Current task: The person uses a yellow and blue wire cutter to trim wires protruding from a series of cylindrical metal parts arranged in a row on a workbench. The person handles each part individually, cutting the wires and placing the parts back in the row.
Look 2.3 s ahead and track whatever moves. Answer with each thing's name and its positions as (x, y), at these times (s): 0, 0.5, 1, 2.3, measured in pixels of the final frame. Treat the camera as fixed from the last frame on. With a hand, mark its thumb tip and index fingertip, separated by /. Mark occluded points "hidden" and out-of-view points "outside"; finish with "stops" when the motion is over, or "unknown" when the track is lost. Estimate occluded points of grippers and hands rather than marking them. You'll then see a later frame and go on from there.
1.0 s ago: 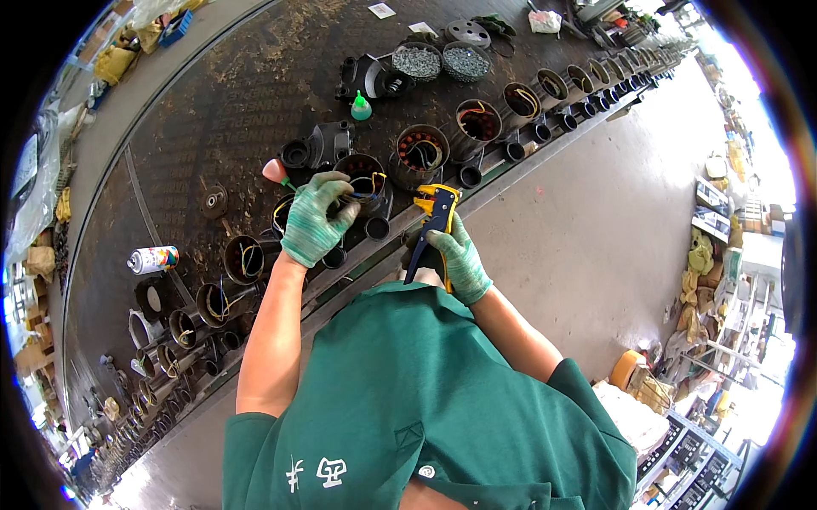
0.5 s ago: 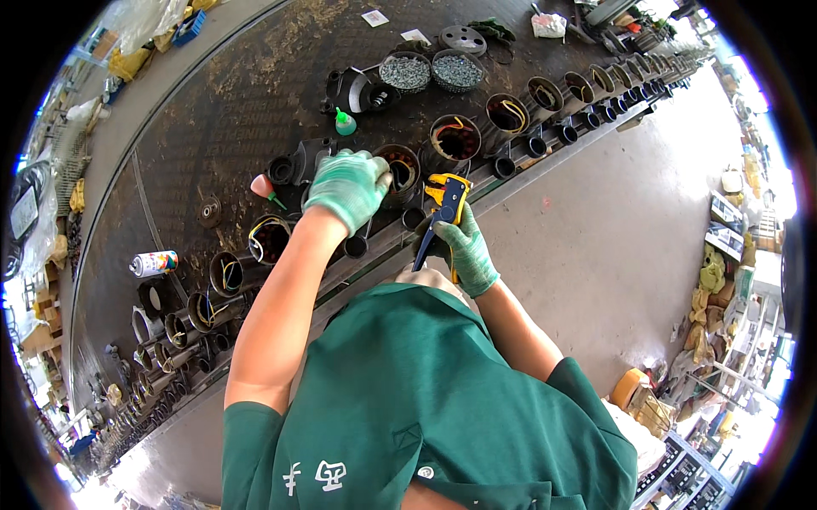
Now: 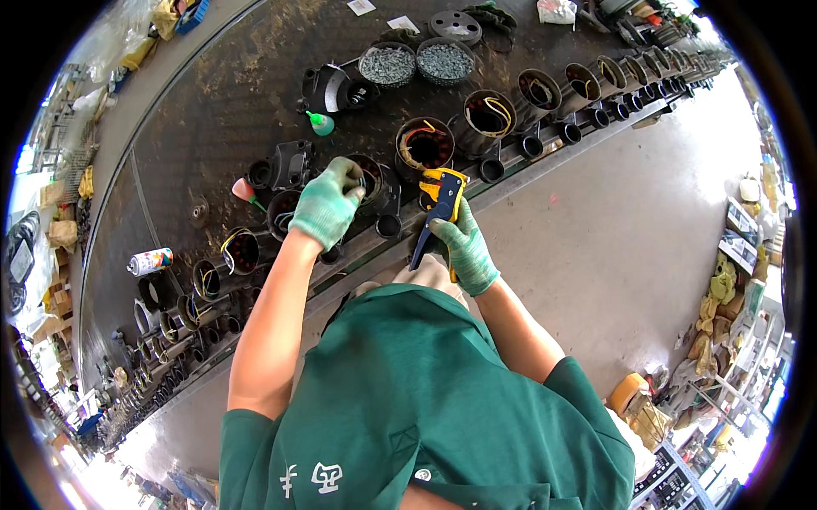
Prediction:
yellow and blue wire cutter: (442, 205) (427, 208) (423, 221) (438, 219)
left hand: (358, 190)/(355, 173) (374, 201)/(371, 187) (376, 208)/(383, 193) (376, 206)/(391, 189)
right hand: (432, 224)/(435, 193) (418, 229)/(422, 194) (421, 240)/(416, 201) (416, 246)/(432, 195)

